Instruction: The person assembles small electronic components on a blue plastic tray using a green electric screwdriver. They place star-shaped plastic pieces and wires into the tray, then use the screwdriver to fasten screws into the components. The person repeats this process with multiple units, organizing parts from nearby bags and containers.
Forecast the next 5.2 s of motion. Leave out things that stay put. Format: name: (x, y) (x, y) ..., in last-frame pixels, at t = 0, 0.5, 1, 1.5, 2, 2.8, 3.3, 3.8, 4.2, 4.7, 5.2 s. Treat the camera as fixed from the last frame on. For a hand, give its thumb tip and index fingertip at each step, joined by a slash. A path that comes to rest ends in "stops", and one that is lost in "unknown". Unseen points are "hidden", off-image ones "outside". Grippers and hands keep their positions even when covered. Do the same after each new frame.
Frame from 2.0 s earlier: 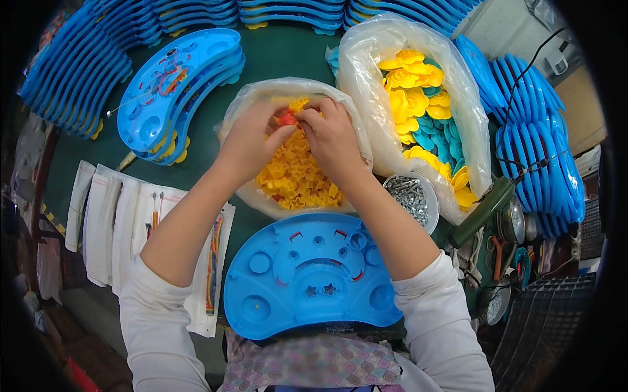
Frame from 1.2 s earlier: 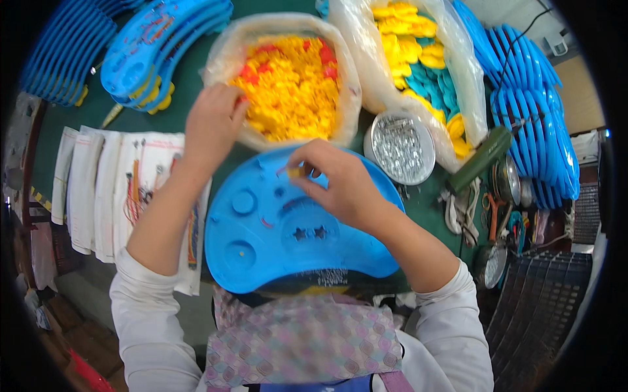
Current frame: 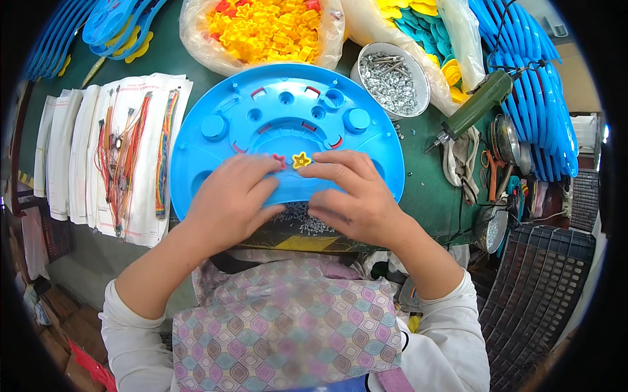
green electric screwdriver: (477, 105) (477, 105) (477, 105) (477, 105) (477, 105) (475, 105) (492, 103) (430, 226) (403, 229) (413, 278) (372, 287)
left hand: (278, 213)/(277, 180) (278, 221)/(273, 219) (280, 226)/(279, 222) (282, 198)/(276, 190) (276, 177)/(277, 169) (270, 166)/(271, 160) (268, 163)/(266, 157) (273, 161)/(269, 151) (274, 229)/(278, 222) (292, 235)/(281, 224) (248, 220)/(220, 192)
right hand: (318, 213)/(319, 200) (310, 219)/(313, 211) (312, 163)/(312, 157) (308, 167)/(307, 162) (305, 162)/(306, 157) (485, 115)/(484, 108) (491, 112)/(487, 93) (411, 291)/(339, 159) (404, 283)/(334, 173) (439, 336)/(386, 176) (404, 352)/(332, 154)

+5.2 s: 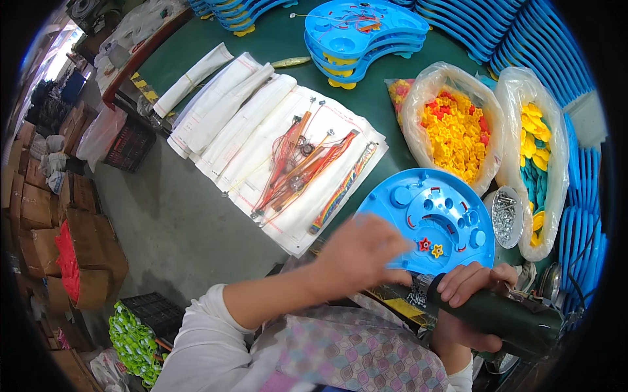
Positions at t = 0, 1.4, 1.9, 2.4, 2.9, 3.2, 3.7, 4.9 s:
green electric screwdriver: (498, 316) (513, 309) (521, 317) (531, 310) (537, 300) (531, 284) (528, 272) (512, 308)
orange circuit board with wires and buzzer: hidden (310, 102) (366, 177) (393, 232) (428, 249) (425, 248) (426, 249) (430, 249)
left hand: (402, 272)/(405, 247) (308, 93)/(308, 102) (365, 169)/(373, 185) (389, 253)/(395, 248) (417, 249)/(424, 243) (414, 251)/(419, 244) (413, 252)/(420, 245) (412, 257)/(419, 256)
right hand: (491, 358)/(497, 258) (512, 344)/(509, 262) (510, 359)/(511, 276) (524, 351)/(524, 270) (521, 354)/(536, 264) (508, 327)/(515, 248) (515, 304)/(504, 232) (500, 365)/(505, 276)

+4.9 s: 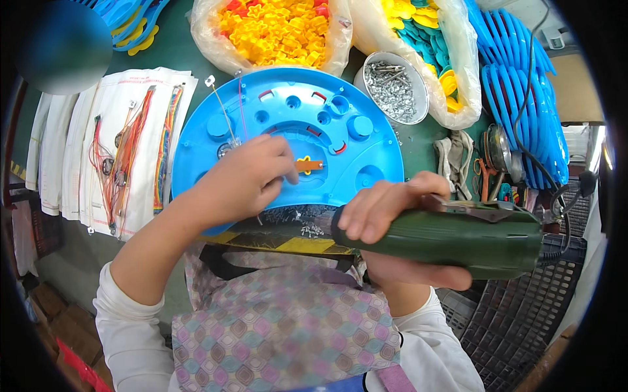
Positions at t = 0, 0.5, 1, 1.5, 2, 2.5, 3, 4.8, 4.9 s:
green electric screwdriver: (442, 235) (443, 194) (442, 188) (418, 169) (418, 160) (375, 156) (411, 161) (450, 212) (454, 216)
orange circuit board with wires and buzzer: (300, 167) (300, 167) (300, 167) (296, 168) (289, 168) (283, 168) (277, 168) (296, 167) (296, 167)
left hand: (281, 187)/(289, 182) (294, 194)/(294, 183) (291, 188)/(294, 183) (288, 175)/(283, 169) (279, 181)/(275, 170) (264, 174)/(265, 164) (267, 179)/(260, 167) (291, 201)/(293, 190) (295, 206)/(298, 195)
right hand: (469, 303)/(411, 172) (474, 264)/(418, 125) (464, 263)/(388, 118) (383, 226)/(344, 115) (423, 227)/(345, 95) (354, 228)/(293, 104) (446, 250)/(340, 88) (472, 281)/(407, 126) (480, 286)/(418, 132)

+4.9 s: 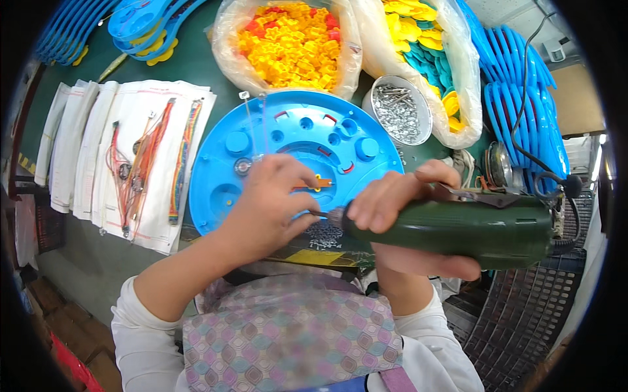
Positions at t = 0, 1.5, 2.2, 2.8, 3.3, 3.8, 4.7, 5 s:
green electric screwdriver: (449, 228) (495, 198) (486, 187) (483, 216) (485, 225) (473, 230) (477, 222) (463, 230)
orange circuit board with wires and buzzer: (309, 183) (302, 186) (278, 168) (303, 189) stops
left hand: (305, 219)/(308, 209) (333, 137)/(348, 126) (361, 174)/(371, 162) (369, 206)/(375, 196) (363, 213)/(368, 198) (351, 211)/(358, 201) (354, 212)/(356, 203) (321, 213)/(325, 202)
right hand: (474, 292)/(419, 155) (520, 230)/(492, 154) (497, 208)/(474, 148) (506, 252)/(490, 171) (499, 271)/(484, 177) (478, 274)/(454, 181) (479, 270)/(452, 168) (480, 292)/(457, 166)

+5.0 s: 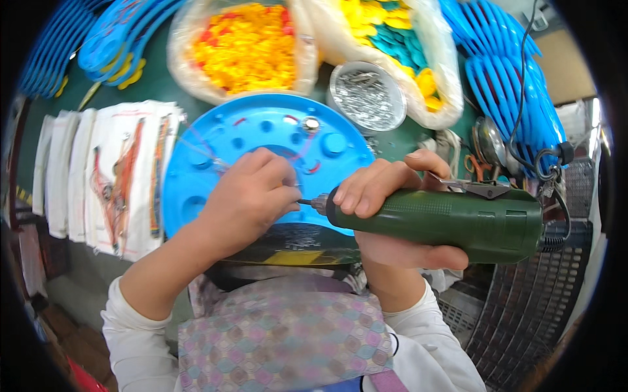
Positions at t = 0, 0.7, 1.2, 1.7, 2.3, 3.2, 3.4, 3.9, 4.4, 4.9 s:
green electric screwdriver: (435, 218) (271, 201) (262, 189) (422, 136) (451, 122) (441, 129) (438, 127) (440, 128) (425, 112) (431, 117)
left hand: (291, 213)/(291, 201) (197, 208)/(178, 178) (198, 207)/(179, 178) (196, 189)/(180, 153) (352, 130)/(354, 125) (306, 145)/(308, 136) (300, 147)/(305, 134) (301, 146)/(298, 137) (303, 146)/(301, 137) (304, 151)/(294, 137)
right hand: (466, 285)/(417, 145) (235, 262)/(208, 148) (225, 256)/(189, 170) (468, 156)/(392, 71) (468, 122)/(435, 88) (479, 158)/(417, 70) (476, 157)/(406, 67) (459, 144)/(405, 76) (423, 115)/(375, 73) (475, 151)/(391, 55)

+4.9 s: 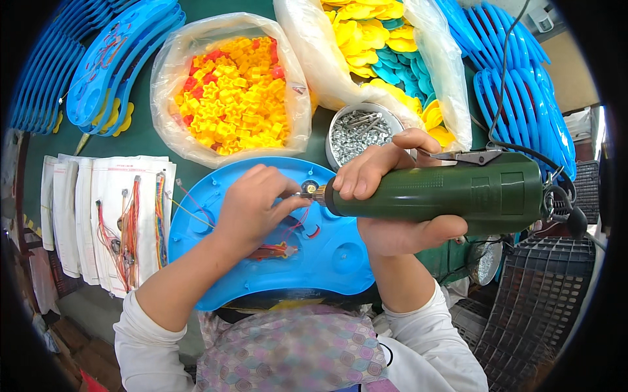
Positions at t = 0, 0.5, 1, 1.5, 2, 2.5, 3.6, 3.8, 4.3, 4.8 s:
green electric screwdriver: (435, 193) (415, 197) (392, 175) (430, 180) (423, 171) (412, 166) (441, 232) stops
orange circuit board with wires and buzzer: (270, 252) (270, 252) (270, 252) (270, 252) (270, 252) (270, 252) (266, 249) (257, 246) (251, 250) (260, 244)
left hand: (303, 207)/(292, 194) (297, 205)/(289, 188) (295, 204)/(289, 190) (295, 204)/(313, 184) (296, 203)/(312, 186) (297, 205)/(314, 187) (208, 216)/(213, 211) (210, 218)/(213, 212) (215, 201)/(218, 198) (240, 253)/(233, 248)
right hand: (474, 245)/(396, 122) (438, 265)/(381, 135) (404, 206)/(344, 129) (450, 220)/(381, 114) (442, 213)/(374, 117) (446, 225)/(372, 118) (319, 231)/(325, 211) (265, 246)/(261, 234) (263, 248)/(258, 240) (260, 242)/(259, 236)

